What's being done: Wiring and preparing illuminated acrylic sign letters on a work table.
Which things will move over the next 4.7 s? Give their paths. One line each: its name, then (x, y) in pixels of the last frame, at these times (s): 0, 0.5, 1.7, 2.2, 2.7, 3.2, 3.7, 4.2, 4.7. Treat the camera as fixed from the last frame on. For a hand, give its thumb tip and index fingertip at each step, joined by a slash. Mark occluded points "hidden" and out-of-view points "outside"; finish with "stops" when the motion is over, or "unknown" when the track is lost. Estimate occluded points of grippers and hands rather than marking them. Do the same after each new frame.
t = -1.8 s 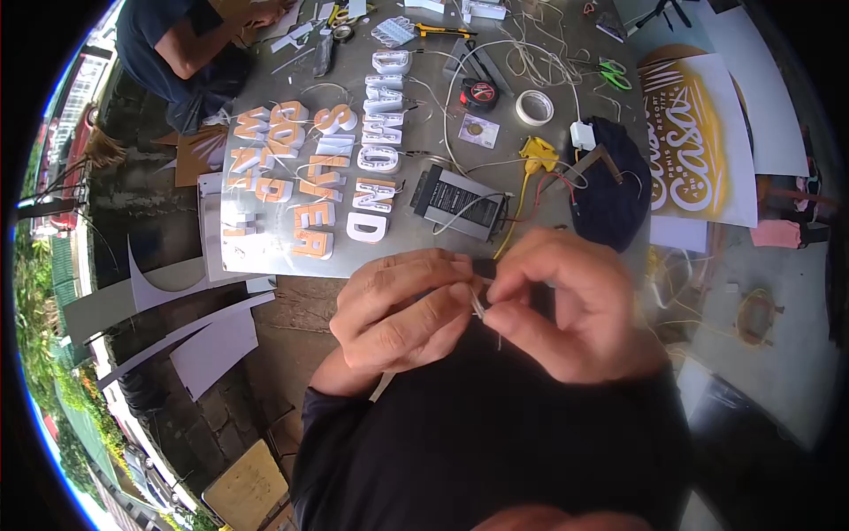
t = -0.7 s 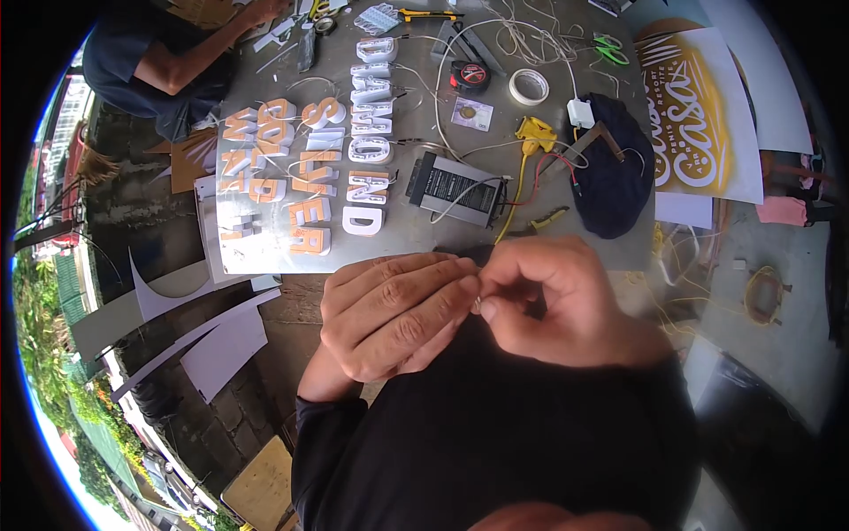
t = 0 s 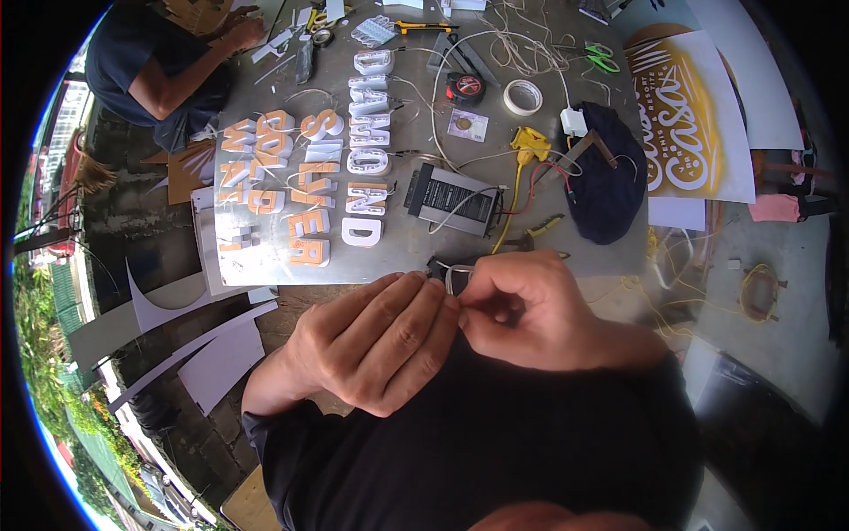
short white two-strand wire: (450, 277) (444, 266) (449, 290) (441, 283) (434, 265) (450, 236) (454, 248) (458, 245) (445, 261)
left hand: (432, 311)/(442, 297) (430, 299)/(433, 278) (424, 261)/(430, 246) (414, 270)/(421, 254) (420, 255)/(413, 249) (444, 269)/(437, 230) (443, 258)/(438, 247) (446, 254)/(439, 255) (429, 266)/(417, 262)
right hand: (465, 321)/(478, 316) (451, 297)/(453, 291) (445, 265)/(437, 261) (439, 274)/(439, 275) (445, 275)/(448, 277) (457, 258)/(462, 256) (464, 273)/(463, 263) (467, 267)/(479, 271) (474, 279)/(476, 279)

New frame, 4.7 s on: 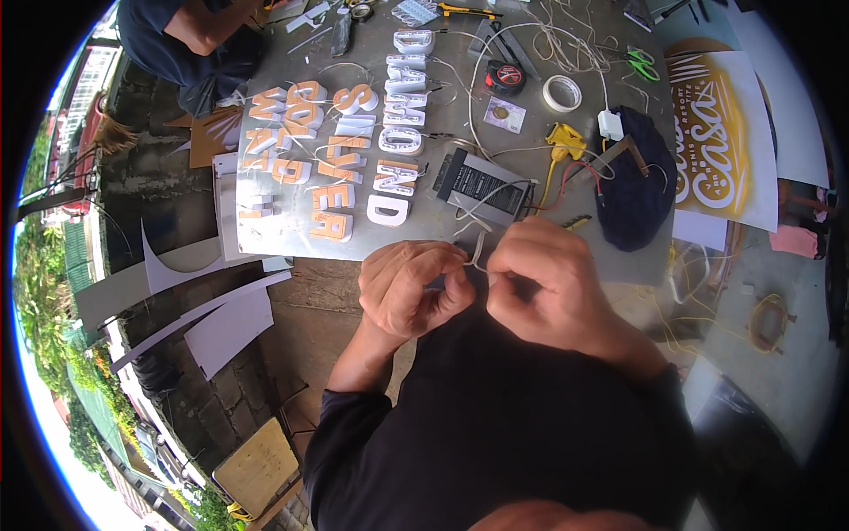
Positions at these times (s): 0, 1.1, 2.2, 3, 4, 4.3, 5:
short white two-strand wire: (478, 252) (495, 322) (560, 306) (587, 257) (593, 244) (571, 248) (526, 283)
yellow-handled wire stripper: (573, 224) (573, 224) (573, 224) (573, 224) (573, 224) (573, 224) (590, 246)
left hand: (461, 255)/(450, 250) (499, 261)/(506, 267) (533, 253)/(541, 258) (575, 253)/(572, 255) (597, 243)/(590, 252) (575, 241)/(573, 254) (533, 283)/(529, 286)
right hand: (505, 274)/(508, 274) (520, 261)/(524, 256) (574, 278)/(590, 279) (604, 245)/(602, 233) (571, 254)/(571, 233) (557, 257)/(559, 228) (588, 259)/(578, 230)

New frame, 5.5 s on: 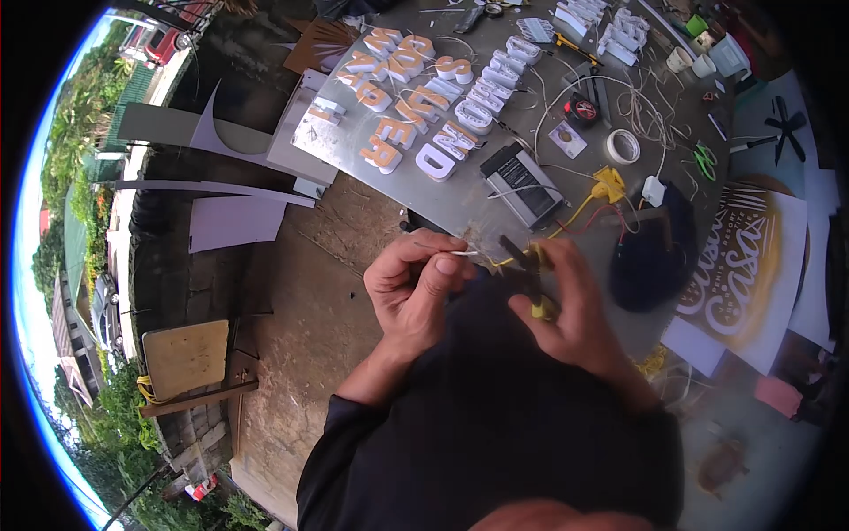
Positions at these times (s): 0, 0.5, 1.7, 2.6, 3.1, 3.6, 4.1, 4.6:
short white two-strand wire: (458, 254) (341, 307) (343, 312) (344, 316) (343, 313) (345, 312) (355, 318) (337, 351)
yellow-handled wire stripper: (529, 276) (324, 318) (316, 324) (330, 332) (333, 327) (332, 327) (346, 331) (360, 360)
left hand: (446, 257)/(451, 245) (330, 312)/(339, 308) (350, 317)/(343, 313) (346, 318)/(347, 324) (349, 317)/(345, 320) (352, 316)/(346, 319) (356, 322)/(358, 326) (375, 369)/(366, 375)
right hand: (520, 294)/(534, 245) (435, 329)/(412, 268) (400, 339)/(401, 310) (409, 335)/(404, 307) (417, 338)/(403, 303) (416, 337)/(403, 305) (427, 340)/(414, 312) (439, 368)/(429, 344)

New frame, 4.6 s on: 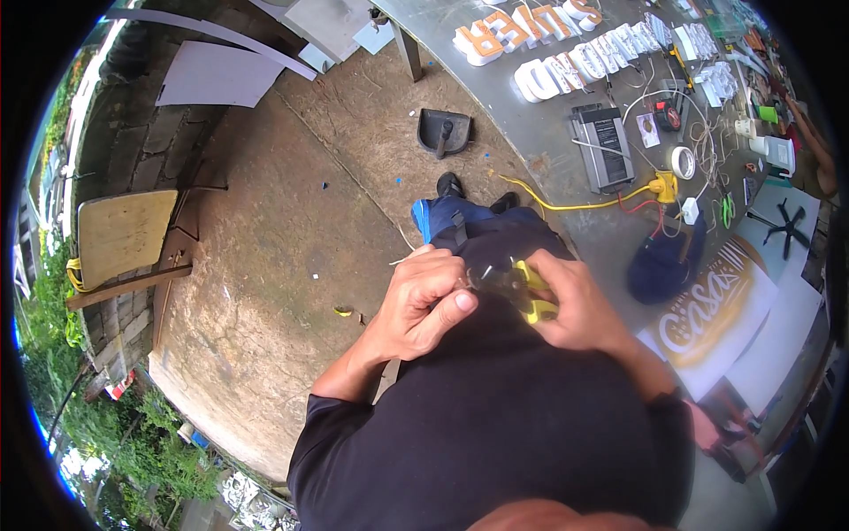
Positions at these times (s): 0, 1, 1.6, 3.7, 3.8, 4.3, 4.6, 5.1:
short white two-strand wire: (414, 256) (331, 264) (355, 238) (628, 272) (634, 269) (638, 278) (634, 281) (627, 280)
yellow-handled wire stripper: (516, 287) (469, 270) (516, 255) (623, 263) (625, 264) (628, 270) (626, 271) (617, 273)
left hand: (482, 296)/(449, 301) (416, 291)/(351, 290) (351, 243)/(389, 246) (626, 277)/(623, 266) (633, 277)/(633, 269) (635, 286)/(639, 278) (632, 289)/(636, 282) (627, 282)/(629, 276)
right hand: (529, 307)/(528, 275) (493, 294)/(499, 266) (524, 286)/(527, 229) (614, 280)/(621, 240) (616, 281)/(626, 240) (620, 286)/(632, 243) (620, 290)/(631, 245) (618, 297)/(621, 249)

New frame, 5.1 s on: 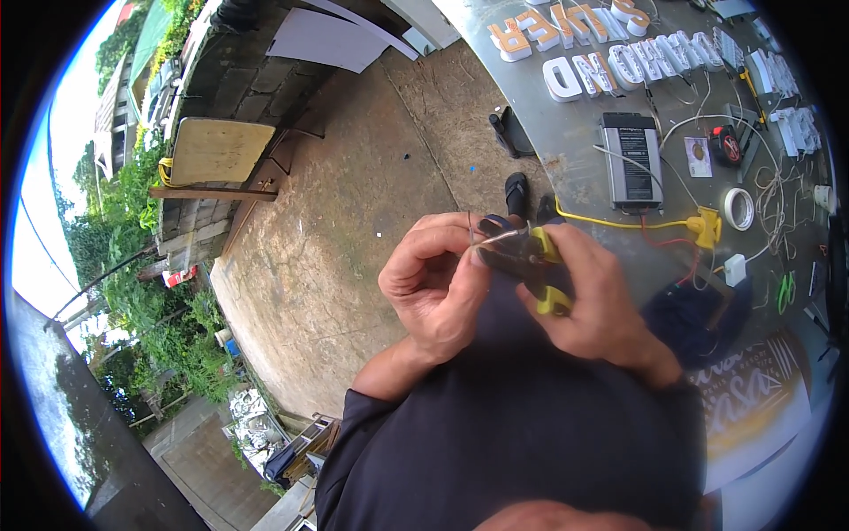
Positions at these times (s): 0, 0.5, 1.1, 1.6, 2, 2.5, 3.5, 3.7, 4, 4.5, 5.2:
short white two-strand wire: (475, 246) (474, 236) (472, 227) (472, 226) (471, 230) (460, 232) (453, 245) (453, 246) (454, 247) (452, 245) (455, 240)
yellow-handled wire stripper: (532, 263) (529, 256) (525, 252) (524, 250) (522, 252) (514, 252) (506, 263) (506, 263) (507, 265) (507, 262) (512, 253)
left hand: (479, 249)/(475, 240) (477, 249)/(471, 238) (478, 234)/(469, 227) (474, 231)/(468, 228) (473, 233)/(468, 223) (462, 234)/(454, 226) (451, 245)/(442, 237) (450, 245)/(443, 244) (447, 246)/(441, 244) (445, 243)/(438, 242) (456, 241)/(445, 236)
right hand: (534, 295)/(536, 234) (524, 289)/(532, 255) (523, 283)/(531, 253) (523, 282)/(533, 255) (516, 283)/(525, 252) (511, 286)/(527, 256) (501, 296)/(513, 252) (500, 297)/(513, 252) (499, 302)/(514, 255) (500, 294)/(515, 255) (518, 278)/(528, 252)

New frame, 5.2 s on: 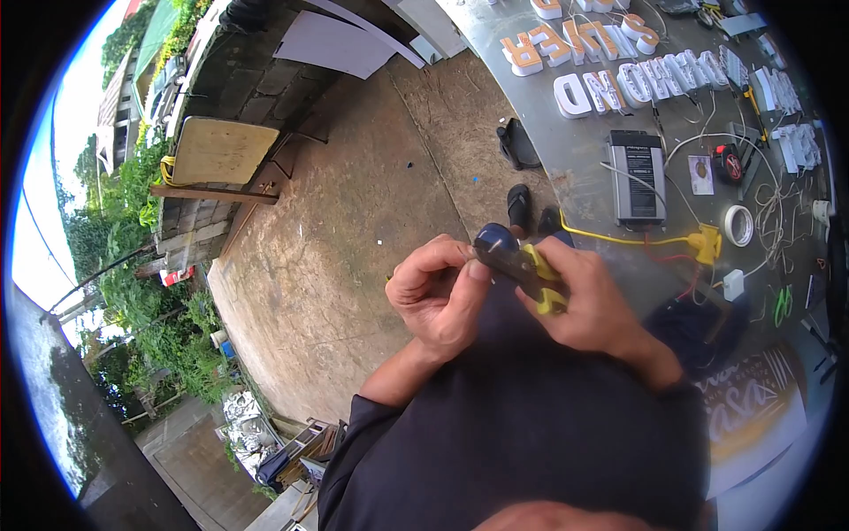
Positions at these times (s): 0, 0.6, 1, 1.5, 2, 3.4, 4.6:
short white two-strand wire: (475, 259) (468, 309) (440, 326) (346, 320) (420, 276) (532, 193) (477, 202)
yellow-handled wire stripper: (525, 271) (520, 310) (502, 332) (529, 299) (494, 304) (511, 238) (530, 260)
left hand: (476, 260)/(465, 255) (470, 306)/(461, 315) (453, 336)/(427, 352) (343, 338)/(349, 351) (449, 296)/(398, 308) (477, 220)/(475, 207) (467, 180)/(472, 176)
right hand: (530, 295)/(542, 271) (526, 320)/(534, 297) (511, 350)/(515, 319) (511, 326)/(533, 311) (510, 327)/(520, 297) (513, 269)/(515, 180) (536, 290)/(518, 221)

